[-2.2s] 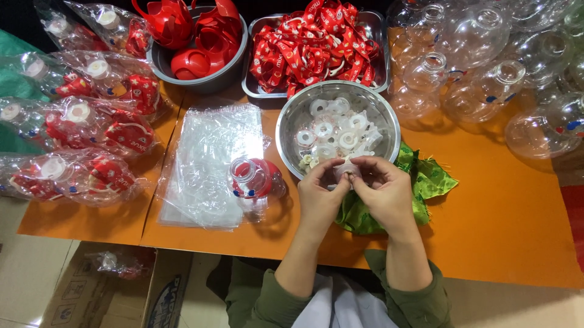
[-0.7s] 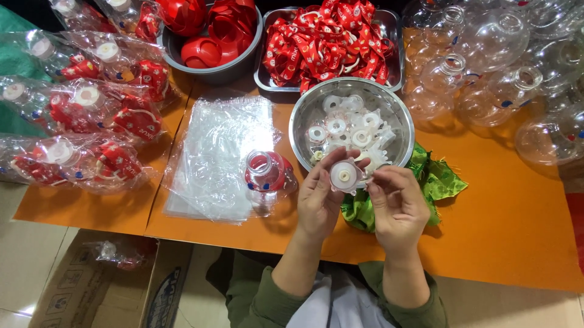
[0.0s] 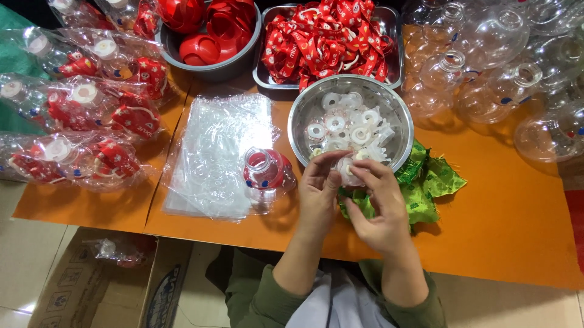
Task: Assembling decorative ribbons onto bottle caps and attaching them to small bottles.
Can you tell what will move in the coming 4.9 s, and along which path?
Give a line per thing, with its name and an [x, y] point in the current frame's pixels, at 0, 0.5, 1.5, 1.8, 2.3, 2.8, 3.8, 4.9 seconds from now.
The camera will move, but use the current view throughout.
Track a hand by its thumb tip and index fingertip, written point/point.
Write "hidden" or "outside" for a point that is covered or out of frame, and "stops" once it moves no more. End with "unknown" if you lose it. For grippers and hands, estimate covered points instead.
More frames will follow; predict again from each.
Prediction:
translucent white bottle cap: [350, 171] [371, 169] [365, 171] [364, 173] [368, 173] [370, 168] [356, 190] [297, 157]
clear bottle with red base: [266, 172] [266, 172] [266, 172] [266, 172] [266, 172] [266, 172] [266, 172] [285, 181]
left hand: [339, 175]/[340, 156] [363, 185]/[351, 153] [358, 178]/[357, 160] [358, 176]/[358, 161] [361, 178]/[360, 170] [369, 178]/[359, 150] [364, 213]/[349, 172] [304, 183]/[285, 159]
right hand: [344, 195]/[352, 167] [375, 181]/[379, 170] [365, 177]/[366, 179] [362, 177]/[365, 179] [369, 176]/[371, 177] [371, 172]/[375, 167] [352, 221]/[366, 168] [289, 172]/[291, 143]

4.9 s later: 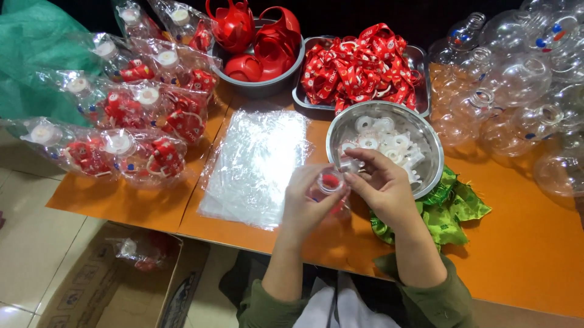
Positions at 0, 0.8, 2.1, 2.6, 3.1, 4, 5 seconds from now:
translucent white bottle cap: [351, 167] [336, 185] [339, 185] [333, 183] [337, 186] [324, 175] [314, 178]
clear bottle with red base: [329, 190] [327, 194] [333, 196] [329, 195] [336, 200] [324, 197] [316, 198]
left hand: [350, 193]/[334, 169] [350, 199]/[337, 174] [355, 205]/[335, 175] [347, 196]/[330, 174] [354, 208]/[332, 179] [324, 212]/[320, 162] [299, 182]/[313, 165]
right hand: [342, 180]/[346, 154] [338, 194]/[322, 179] [332, 204]/[336, 168] [315, 195]/[340, 176] [325, 201]/[336, 178] [348, 205]/[344, 184] [333, 213]/[329, 186]

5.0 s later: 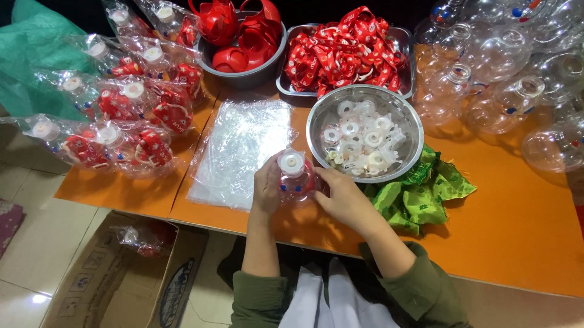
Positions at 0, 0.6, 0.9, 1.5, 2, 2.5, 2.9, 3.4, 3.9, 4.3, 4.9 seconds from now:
clear bottle with red base: [295, 181] [305, 176] stops
red patterned lanyard with white ring: hidden hidden hidden hidden [368, 37] [368, 61] [375, 76] [377, 81] [371, 86] [396, 72] [408, 107]
red patterned lanyard: hidden hidden hidden hidden [359, 74] [362, 89] [350, 90] [349, 90] [337, 93] [329, 88] [326, 78]
left hand: [275, 166]/[291, 150] [376, 142]/[373, 117] [382, 125]/[365, 106] [374, 123]/[359, 109] [389, 106]/[353, 73] [376, 106]/[381, 102] [373, 109]/[374, 111] [374, 102]/[371, 100] [369, 106]/[348, 87] [367, 103]/[352, 80] [355, 76]/[332, 57]
right hand: [311, 195]/[307, 170] [386, 134]/[382, 131] [387, 105]/[385, 104] [345, 91]/[348, 91] [382, 77]/[384, 66] [373, 85]/[366, 68] [364, 65]/[366, 64] [377, 60]/[372, 60] [369, 104]/[376, 98] [400, 68]/[403, 67] [417, 97]/[416, 97]

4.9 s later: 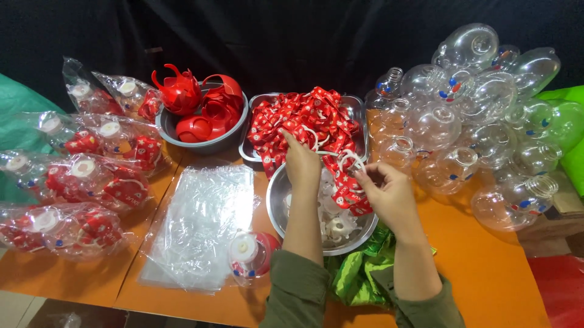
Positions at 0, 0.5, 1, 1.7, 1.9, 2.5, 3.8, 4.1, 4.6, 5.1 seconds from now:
red patterned lanyard with white ring: [350, 185] [347, 191] [316, 225] [325, 252] [326, 254] [340, 245] [334, 257] [345, 255] [353, 267] [335, 246]
red patterned lanyard: [277, 153] [292, 169] stops
left hand: [305, 150]/[283, 132] [331, 172]/[335, 157] [296, 217]/[306, 212] [318, 233]/[324, 214] [322, 241]/[325, 219] [319, 254]/[325, 247] [317, 264]/[321, 244] [327, 260]/[329, 239] [327, 273]/[332, 255] [318, 248]/[318, 230]
right hand: [358, 175]/[358, 175] [354, 181]/[350, 179] [316, 257]/[321, 222] [343, 240]/[342, 234] [345, 240]/[344, 242] [382, 237]/[377, 234] [372, 250]/[363, 247] [380, 254]/[372, 252] [379, 263]/[377, 257] [359, 241]/[359, 243]

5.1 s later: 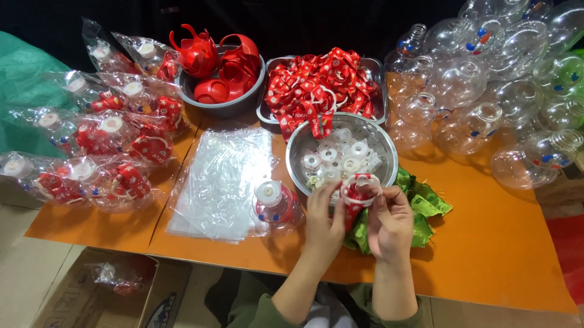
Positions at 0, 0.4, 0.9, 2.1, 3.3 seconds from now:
red patterned lanyard with white ring: [357, 198] [356, 200] [358, 192] [336, 197] [341, 188]
left hand: [340, 199]/[340, 182] [350, 196]/[360, 192] [349, 207]/[354, 202] [325, 167]/[346, 165] [334, 174]/[355, 169]
right hand: [380, 195]/[380, 197] [375, 197]/[374, 196] [387, 163]/[382, 162] [344, 184]/[344, 173] [332, 203]/[332, 181]

